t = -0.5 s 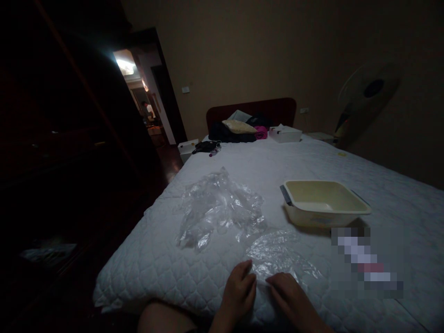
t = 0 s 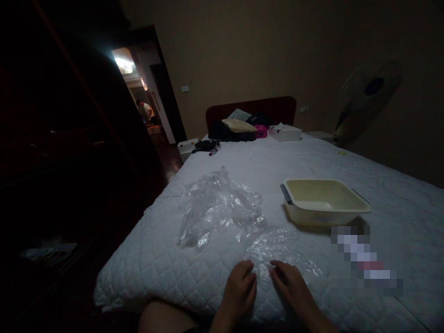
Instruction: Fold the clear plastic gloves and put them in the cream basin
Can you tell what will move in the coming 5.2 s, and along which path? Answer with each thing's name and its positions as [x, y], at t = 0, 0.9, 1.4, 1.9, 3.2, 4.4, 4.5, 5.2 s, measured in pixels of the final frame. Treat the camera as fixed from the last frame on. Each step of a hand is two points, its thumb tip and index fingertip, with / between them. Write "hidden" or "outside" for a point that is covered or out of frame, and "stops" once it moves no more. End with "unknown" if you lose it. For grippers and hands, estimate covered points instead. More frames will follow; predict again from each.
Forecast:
left hand: [252, 282]/[257, 275] [256, 283]/[262, 275] [260, 285]/[265, 278] [270, 293]/[273, 284] stops
right hand: [272, 271]/[270, 265] [274, 266]/[268, 267] [279, 261]/[272, 258] [292, 281]/[278, 275] [289, 291]/[277, 289] [275, 269]/[271, 271] [275, 269]/[269, 270] [291, 267]/[284, 261]

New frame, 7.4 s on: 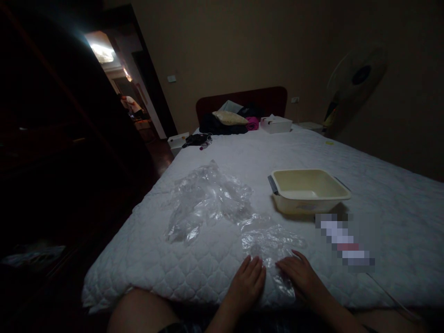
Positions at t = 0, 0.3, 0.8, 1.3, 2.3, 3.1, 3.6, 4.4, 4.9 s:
clear plastic glove: [271, 249] [270, 248] [270, 245] [269, 240] [271, 246] [270, 245] [269, 244] [271, 243] [270, 240]
left hand: [262, 280]/[266, 270] [263, 281]/[266, 271] [264, 280]/[268, 271] [265, 281]/[268, 270] [270, 282]/[275, 271] [276, 281]/[279, 271] stops
right hand: [289, 273]/[276, 268] [280, 263]/[277, 265] [272, 256]/[272, 254] [272, 255]/[269, 254] [292, 249]/[283, 244] [294, 258]/[286, 255] [285, 251]/[283, 249] [283, 252]/[277, 251] [280, 255]/[273, 252]

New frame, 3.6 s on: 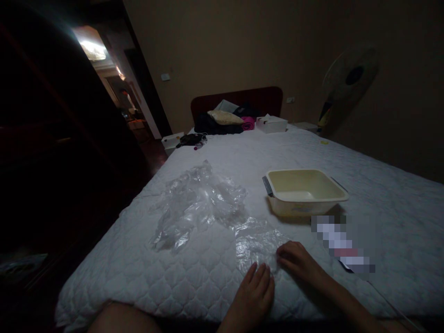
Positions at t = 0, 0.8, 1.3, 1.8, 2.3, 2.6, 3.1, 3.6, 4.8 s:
left hand: [271, 293]/[274, 280] [272, 293]/[275, 281] [270, 291]/[274, 277] [269, 290]/[274, 278] [270, 290]/[273, 278] [270, 292]/[274, 278] [271, 291]/[274, 278] [271, 291]/[276, 279] [288, 251]/[289, 246]
right hand: [280, 258]/[278, 256] [278, 259]/[272, 258] [275, 262]/[267, 260] [311, 249]/[307, 249] [296, 242]/[301, 252] [290, 232]/[286, 241] [289, 249]/[282, 242] [284, 262]/[275, 251] [291, 254]/[288, 250]

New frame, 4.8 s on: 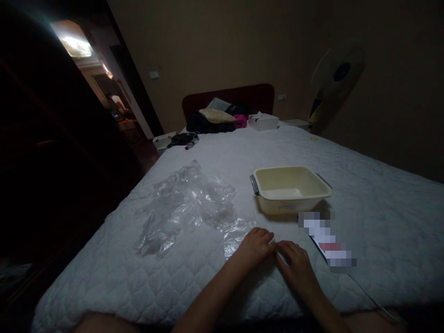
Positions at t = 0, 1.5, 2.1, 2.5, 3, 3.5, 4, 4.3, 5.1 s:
clear plastic glove: [246, 244] [253, 254] [253, 255] [253, 255] [252, 252] stops
left hand: [274, 250]/[274, 244] [260, 248]/[262, 244] [260, 248]/[261, 244] [258, 248]/[263, 241] [258, 262]/[259, 255] [256, 261]/[256, 253] [256, 263]/[256, 253] [260, 265]/[261, 249] [262, 270]/[261, 255]
right hand: [276, 253]/[274, 248] [269, 241]/[267, 237] [273, 248]/[268, 234] [269, 262]/[263, 241] [270, 259]/[264, 239] [266, 261]/[260, 240] [267, 260]/[262, 237] [266, 261]/[262, 238] [266, 232]/[267, 236]

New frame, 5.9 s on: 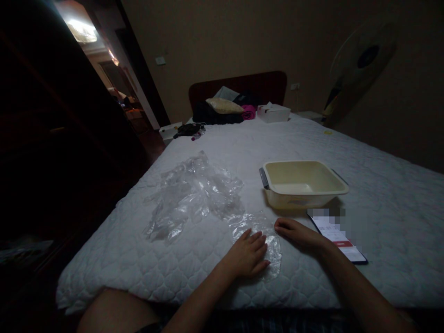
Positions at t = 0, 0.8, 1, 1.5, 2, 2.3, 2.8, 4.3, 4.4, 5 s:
left hand: [269, 265]/[269, 248] [267, 265]/[270, 246] [253, 250]/[257, 237] [225, 233]/[228, 237] [226, 232]/[226, 238] [224, 233]/[225, 238] [224, 233]/[226, 236] [269, 265]/[270, 249] [267, 263]/[269, 250] [232, 235]/[235, 235]
right hand: [275, 227]/[278, 234] [275, 233]/[277, 232] [274, 232]/[273, 228] [272, 225]/[271, 222] [264, 226]/[271, 233] [267, 229]/[267, 234] [267, 224]/[268, 224] [269, 224]/[274, 223] [271, 222]/[274, 224] [269, 222]/[269, 221]

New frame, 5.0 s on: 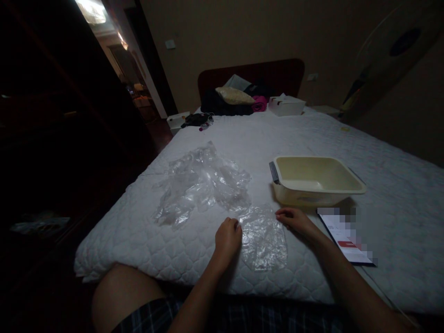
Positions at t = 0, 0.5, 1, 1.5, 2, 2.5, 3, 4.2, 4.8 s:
clear plastic glove: [262, 238] [261, 239] [259, 243] stops
left hand: [238, 226]/[240, 226] [242, 224]/[240, 219] [239, 225]/[240, 222] [235, 227]/[238, 225] [236, 225]/[238, 221] [238, 243]/[245, 239] [235, 237]/[241, 233] [237, 234]/[235, 232] [237, 237]/[237, 232]
right hand: [277, 216]/[276, 216] [280, 221]/[277, 217] [280, 223]/[279, 222] [287, 219]/[282, 214] [268, 258]/[261, 233] [268, 256]/[261, 231] [283, 228]/[279, 224] [274, 232]/[275, 230] [274, 235]/[276, 236]

